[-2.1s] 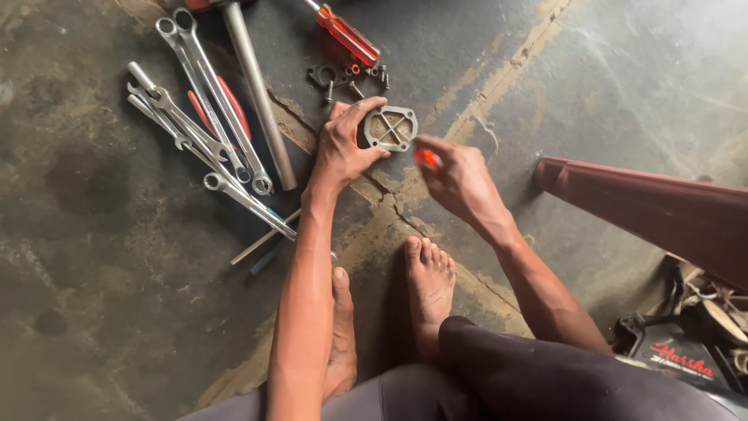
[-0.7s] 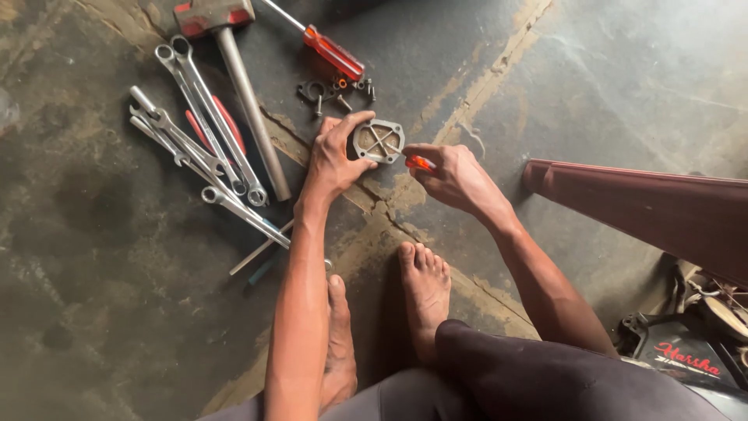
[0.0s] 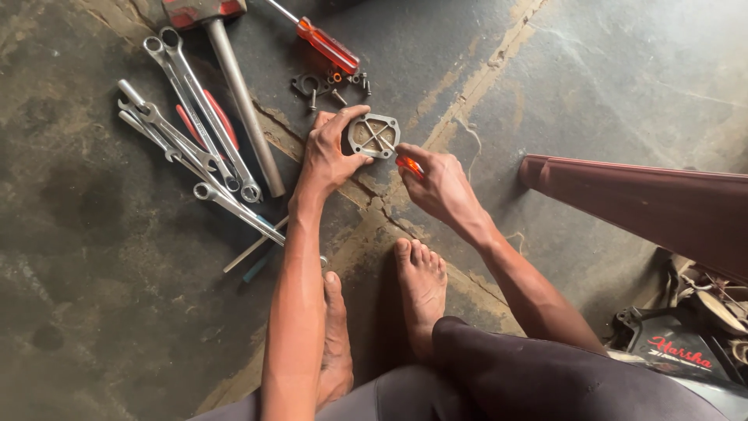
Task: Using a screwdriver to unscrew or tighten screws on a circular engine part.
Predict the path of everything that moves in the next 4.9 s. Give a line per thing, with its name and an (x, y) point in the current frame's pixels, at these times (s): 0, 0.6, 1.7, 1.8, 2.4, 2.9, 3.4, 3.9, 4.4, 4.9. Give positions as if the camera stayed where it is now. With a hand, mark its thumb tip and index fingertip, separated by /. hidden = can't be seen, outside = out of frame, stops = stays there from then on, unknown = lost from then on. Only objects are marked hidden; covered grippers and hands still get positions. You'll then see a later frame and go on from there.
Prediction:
small orange-handled screwdriver: (406, 163) (410, 163) (411, 158) (403, 163) (412, 158) (413, 156) (409, 156) (419, 154) (411, 157) (408, 154)
right hand: (405, 169)/(396, 146) (409, 170)/(399, 151) (414, 165)/(403, 144) (409, 172)/(398, 153) (409, 163)/(405, 149) (412, 163)/(411, 144) (410, 162)/(408, 141) (436, 156)/(412, 141) (419, 163)/(403, 144) (413, 161)/(403, 144)

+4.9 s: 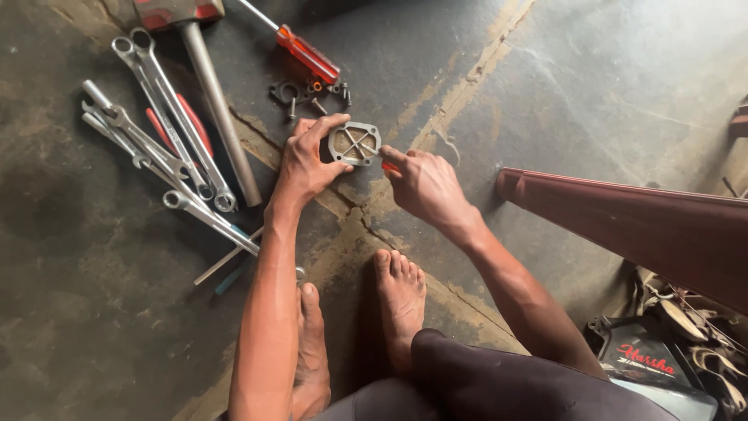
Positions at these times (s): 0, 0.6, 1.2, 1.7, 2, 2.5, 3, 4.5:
small orange-handled screwdriver: (388, 165) (397, 168) (386, 163) (393, 171) (391, 172) (390, 167) (391, 169) (370, 203)
left hand: (350, 169)/(345, 113) (351, 166)/(343, 111) (349, 167)/(342, 112) (350, 165)/(340, 112) (350, 166)/(341, 111) (350, 168)/(342, 112) (351, 168)/(343, 113) (347, 150)/(353, 117)
right hand: (393, 171)/(383, 155) (391, 164)/(395, 180) (384, 167)/(388, 163) (389, 172)/(389, 168) (388, 175)/(387, 166) (382, 169)/(385, 156) (384, 174)/(387, 162) (367, 217)/(370, 180)

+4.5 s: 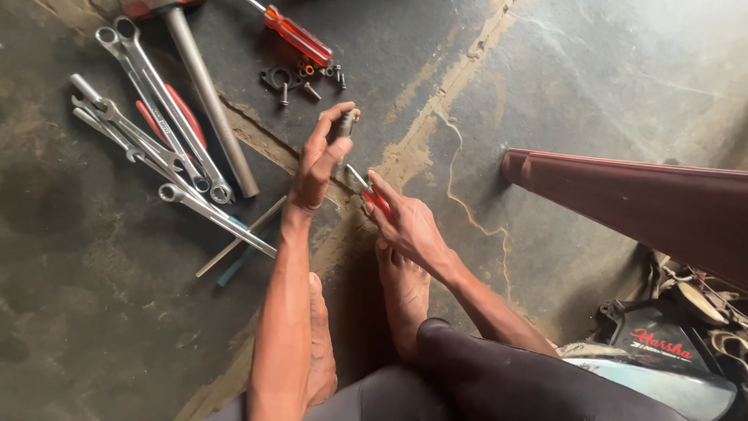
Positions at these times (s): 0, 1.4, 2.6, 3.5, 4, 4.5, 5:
small orange-handled screwdriver: (373, 195) (376, 180) (379, 178) (376, 178) (375, 179) (372, 181) (374, 173)
left hand: (347, 142)/(353, 106) (340, 119)/(361, 121) stops
right hand: (370, 209)/(372, 171) (378, 188)/(375, 159) (378, 186)/(374, 157) (383, 192)/(370, 163) (378, 191)/(370, 165) (375, 195)/(366, 174) (380, 188)/(372, 169)

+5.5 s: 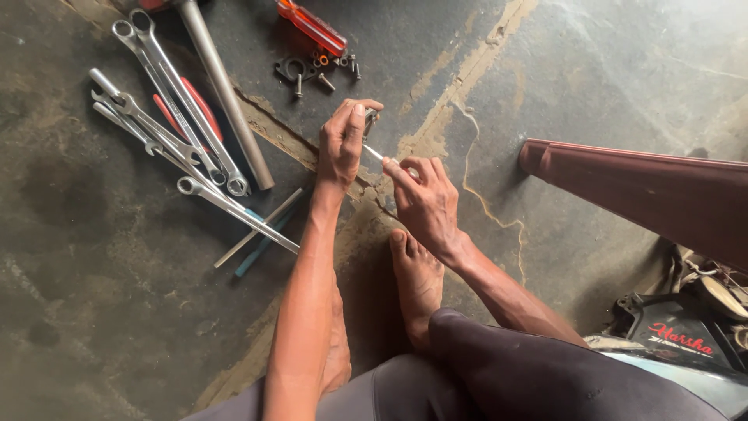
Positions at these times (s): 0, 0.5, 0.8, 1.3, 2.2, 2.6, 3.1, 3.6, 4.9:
round gray ribbed engine part: (368, 123) (367, 123) (366, 123) (364, 124) (363, 123) (360, 124) (358, 126) stops
small orange-handled screwdriver: (389, 166) (386, 176) (388, 169) (385, 173) (385, 165) (384, 166) (378, 168) (379, 174) (370, 175)
left hand: (356, 104)/(378, 108) (354, 104)/(377, 107) (353, 104)/(375, 108) (351, 107)/(376, 109) (348, 104)/(375, 106) (347, 103)/(373, 106) (346, 107)/(372, 109) stops
right hand: (399, 179)/(384, 162) (383, 187)/(383, 161) (391, 183)/(383, 159) (387, 186)/(383, 160) (387, 176)/(385, 155) (385, 176)/(383, 162) (383, 172)/(379, 160) (378, 183)/(375, 164) (375, 178)/(370, 164)

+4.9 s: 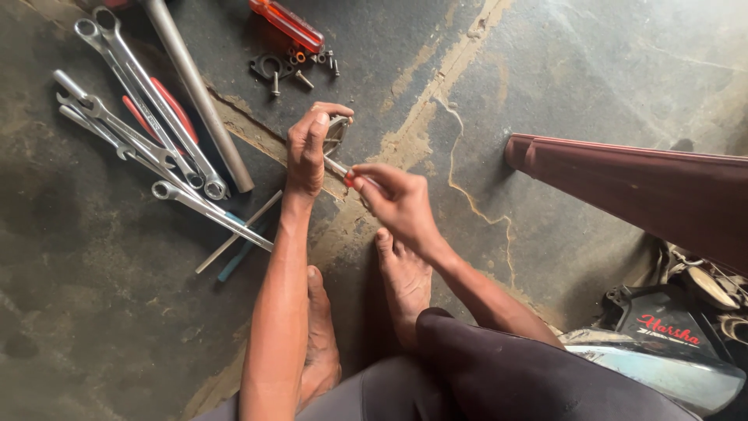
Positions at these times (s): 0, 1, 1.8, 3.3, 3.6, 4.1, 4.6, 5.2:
round gray ribbed engine part: (333, 133) (305, 143) (316, 141) (356, 125) stops
small orange-handled screwdriver: (353, 179) (339, 187) (342, 183) (376, 173) stops
left hand: (320, 114)/(349, 115) (272, 118)/(309, 112) (292, 115)/(327, 113) (347, 91)/(366, 116) (346, 91)/(365, 112) stops
right hand: (357, 182)/(353, 168) (338, 194)/(335, 181) (349, 193)/(342, 176) (373, 182)/(371, 157) (374, 179)/(371, 153) (378, 167)/(369, 158) (381, 174)/(374, 151) (377, 178)/(371, 156)

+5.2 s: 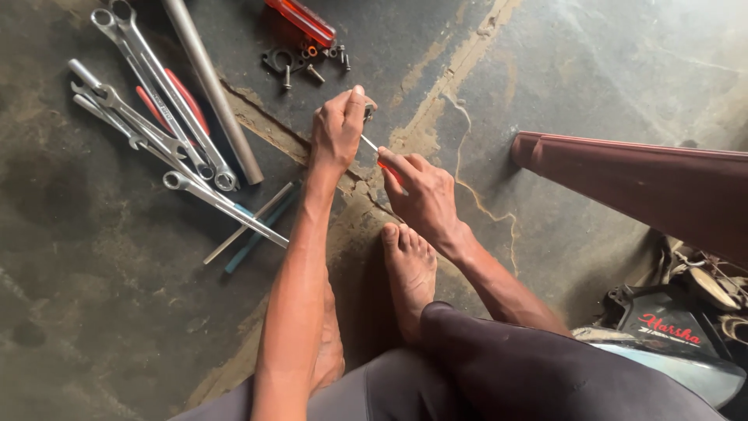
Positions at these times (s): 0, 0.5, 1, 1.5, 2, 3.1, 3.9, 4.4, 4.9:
small orange-handled screwdriver: (386, 163) (406, 152) (390, 162) (385, 165) (384, 163) (383, 164) (385, 152) (381, 161) (393, 147)
right hand: (386, 173)/(381, 151) (410, 157)/(403, 139) (389, 173)/(386, 151) (382, 175)/(378, 157) (388, 170)/(381, 150) (384, 171)/(381, 154) (388, 159)/(382, 142) (383, 166)/(381, 150) (392, 162)/(396, 131)

